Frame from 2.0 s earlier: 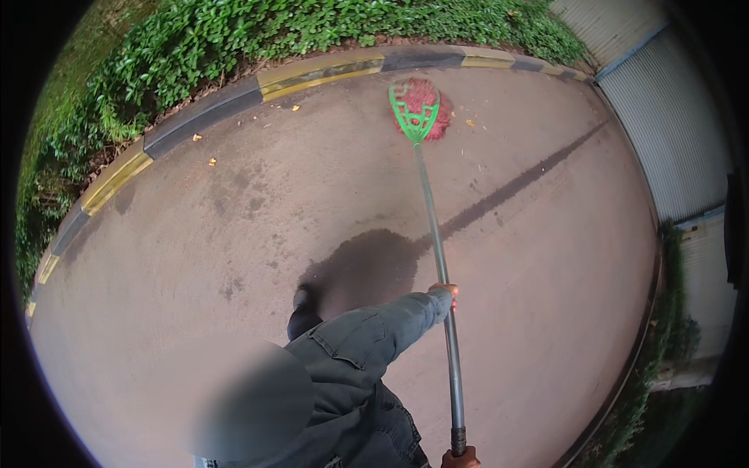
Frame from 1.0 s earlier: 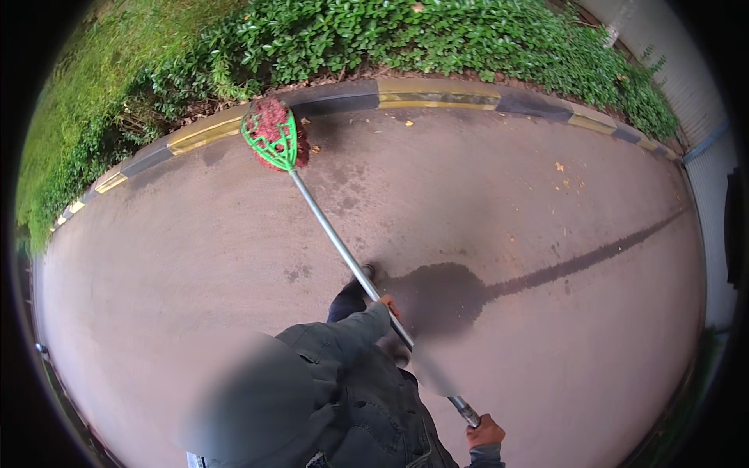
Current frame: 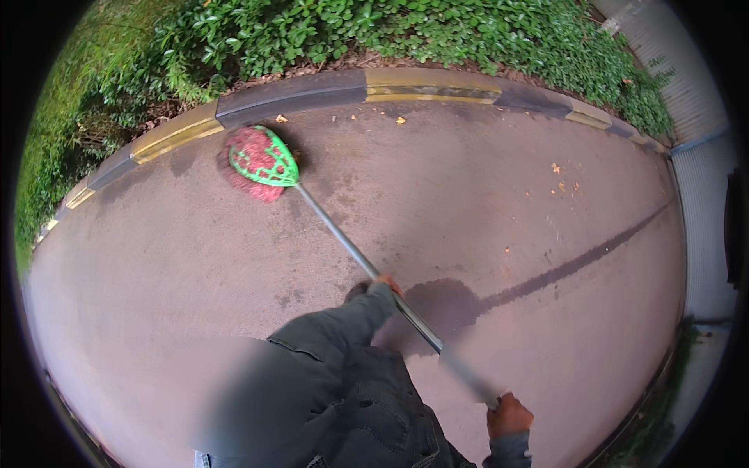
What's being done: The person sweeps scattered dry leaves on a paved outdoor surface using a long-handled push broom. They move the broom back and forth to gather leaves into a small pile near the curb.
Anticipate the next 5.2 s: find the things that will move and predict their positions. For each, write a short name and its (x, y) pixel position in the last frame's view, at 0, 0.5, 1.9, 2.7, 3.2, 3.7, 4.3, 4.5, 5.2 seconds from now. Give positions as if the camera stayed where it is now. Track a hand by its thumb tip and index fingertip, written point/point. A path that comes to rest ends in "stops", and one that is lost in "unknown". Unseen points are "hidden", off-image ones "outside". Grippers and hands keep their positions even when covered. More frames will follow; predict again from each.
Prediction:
long-handled broom with green head and red bristles: (344, 240) (541, 301) (315, 257) (536, 263) (545, 316) (550, 327) (619, 302) (636, 290) (643, 290)
left hand: (390, 274)/(394, 284) (519, 373)/(516, 373) (335, 267)/(333, 273) (523, 335)/(519, 337) (534, 355)/(531, 360) (526, 320)/(528, 326) (603, 321)/(603, 324) (623, 315)/(623, 317) (641, 309)/(641, 311)
right hand: (498, 408)/(505, 407) outside (470, 382)/(477, 379) outside (537, 465)/(540, 465) (611, 386)/(614, 384) (646, 383)/(648, 382) (642, 385)/(643, 386) (654, 358)/(655, 357)

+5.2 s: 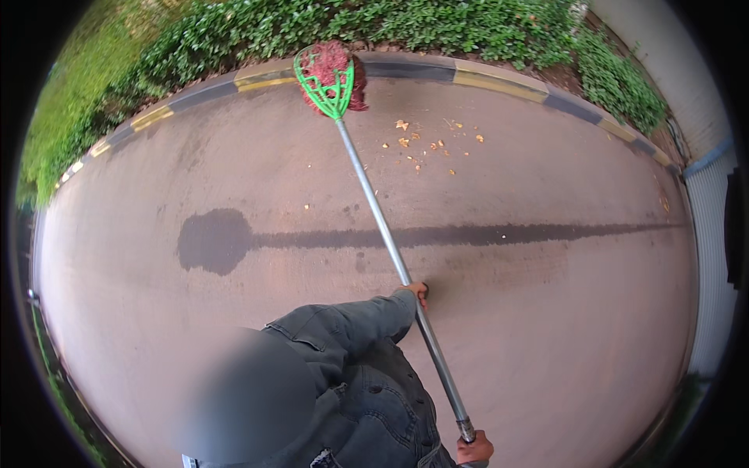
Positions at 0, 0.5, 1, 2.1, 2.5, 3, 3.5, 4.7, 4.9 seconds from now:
long-handled broom with green head and red bristles: (383, 225) (357, 238) (401, 228) (617, 239) (587, 233) (585, 248) (625, 266) (627, 228) (613, 232)
left hand: (423, 287)/(421, 292) (384, 258)/(385, 262) (395, 245)/(401, 250) (627, 304)/(623, 305) (598, 278)/(598, 281) (587, 266)/(590, 269) (630, 282)/(631, 284) (631, 276)/(630, 278) (611, 274)/(611, 276)
right hand: (466, 438)/(473, 437) (520, 329)/(524, 325) (562, 276)/(567, 269) (609, 414)/(612, 417) (634, 377)/(636, 378) (664, 307)/(665, 306) (690, 310)/(692, 306) (625, 382)/(628, 383) (635, 375)/(638, 374)

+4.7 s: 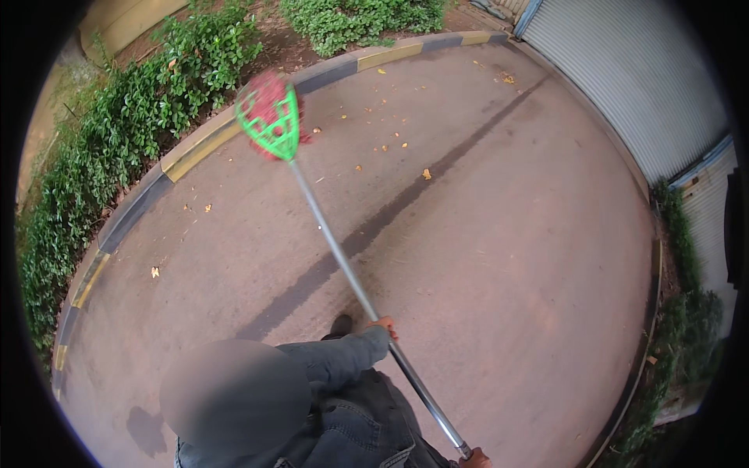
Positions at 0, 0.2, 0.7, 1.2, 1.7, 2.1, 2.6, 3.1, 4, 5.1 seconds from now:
long-handled broom with green head and red bristles: (339, 255) (298, 301) (195, 354) (137, 339) (187, 302) (249, 261) (237, 275) (146, 303) (144, 266) (171, 278)
left hand: (391, 320)/(389, 325) (353, 336)/(352, 341) (234, 347)/(233, 351) (168, 343)/(167, 348) (232, 329)/(232, 333) (274, 318)/(273, 321) (267, 369)/(266, 370) (187, 320)/(189, 325) (183, 294)/(183, 297) (201, 330)/(203, 334)
right hand: (461, 460)/(469, 459) (471, 453)/(477, 451) (379, 405)/(381, 403) (199, 355)/(199, 352) (265, 448)/(267, 447) outside outside (260, 422)/(262, 420) (145, 365)/(145, 364) outside

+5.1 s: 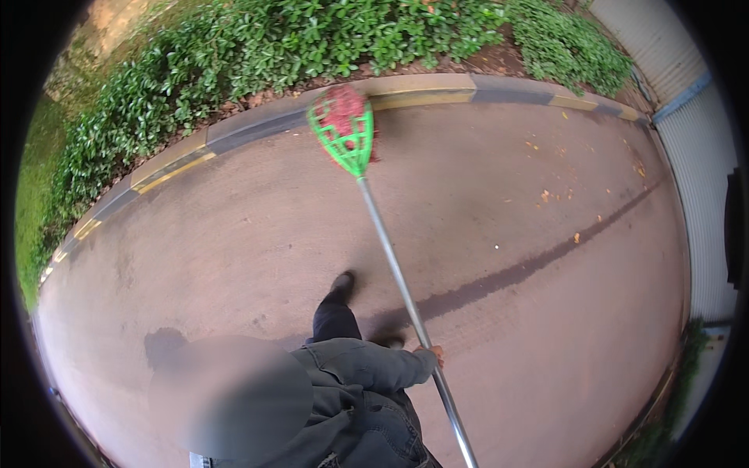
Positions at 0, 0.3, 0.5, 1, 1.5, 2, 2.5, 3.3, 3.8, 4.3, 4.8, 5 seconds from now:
long-handled broom with green head and red bristles: (396, 267) (295, 259) (254, 244) (347, 237) (526, 244) (528, 253) (539, 204) (623, 211) (633, 233) (624, 246) (645, 226) (652, 227)
left hand: (440, 349)/(438, 353) (347, 292)/(348, 297) (284, 257)/(283, 261) (381, 277)/(379, 281) (523, 304)/(519, 306) (531, 299)/(529, 303) (520, 222)/(521, 224) (622, 239)/(621, 240) (634, 257)/(633, 260) (605, 253)/(606, 255) (634, 236)/(636, 239) (656, 245)/(657, 247)
right hand: outside (475, 411)/(482, 409) (427, 355)/(433, 351) (464, 426)/(470, 426) outside (555, 441)/(557, 441) (627, 302)/(629, 300) (639, 338)/(636, 343) (659, 339)/(659, 338) (671, 278)/(672, 276) (692, 244)/(693, 243) (702, 275)/(703, 274)

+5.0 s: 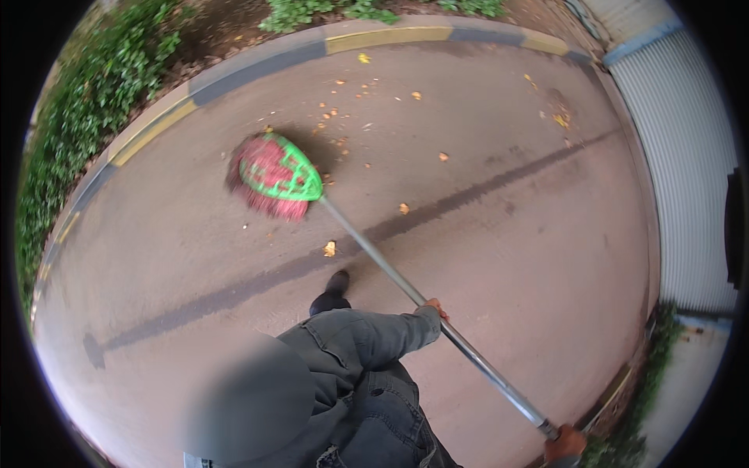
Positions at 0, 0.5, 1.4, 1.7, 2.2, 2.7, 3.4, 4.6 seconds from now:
long-handled broom with green head and red bristles: (389, 269) (513, 246) (319, 234) (324, 209) (453, 187) (496, 226) (419, 227) (544, 197)
left hand: (435, 300)/(435, 305) (533, 318)/(529, 319) (331, 239)/(333, 244) (331, 221)/(331, 224) (471, 232)/(469, 236) (507, 283)/(505, 288) (393, 228)/(395, 233) (558, 257)/(555, 260)
right hand: (554, 435)/(559, 433) (522, 457)/(524, 457) (497, 336)/(505, 331) (493, 311)/(503, 306) (511, 400)/(514, 400) (533, 414)/(534, 413) (557, 327)/(562, 320) (593, 364)/(595, 363)

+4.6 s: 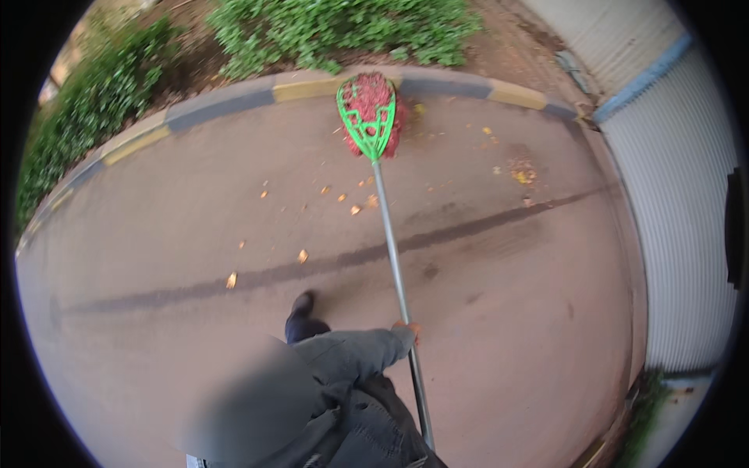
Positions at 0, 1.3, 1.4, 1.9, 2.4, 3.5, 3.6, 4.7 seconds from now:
long-handled broom with green head and red bristles: (392, 248) (339, 335) (378, 321) (530, 275) (505, 263) (418, 244) (428, 242) (449, 221)
left hand: (419, 326)/(416, 329) (351, 333)/(353, 337) (395, 321)/(400, 325) (539, 304)/(539, 307) (538, 315)/(537, 319) (411, 259)/(411, 262) (418, 258)/(418, 260) (471, 268)/(469, 274)
right hand: outside (520, 341)/(523, 335) (557, 336)/(560, 330) (600, 396)/(599, 399) (577, 409)/(582, 406) (558, 318)/(565, 310) (561, 321)/(568, 314) (549, 378)/(554, 374)

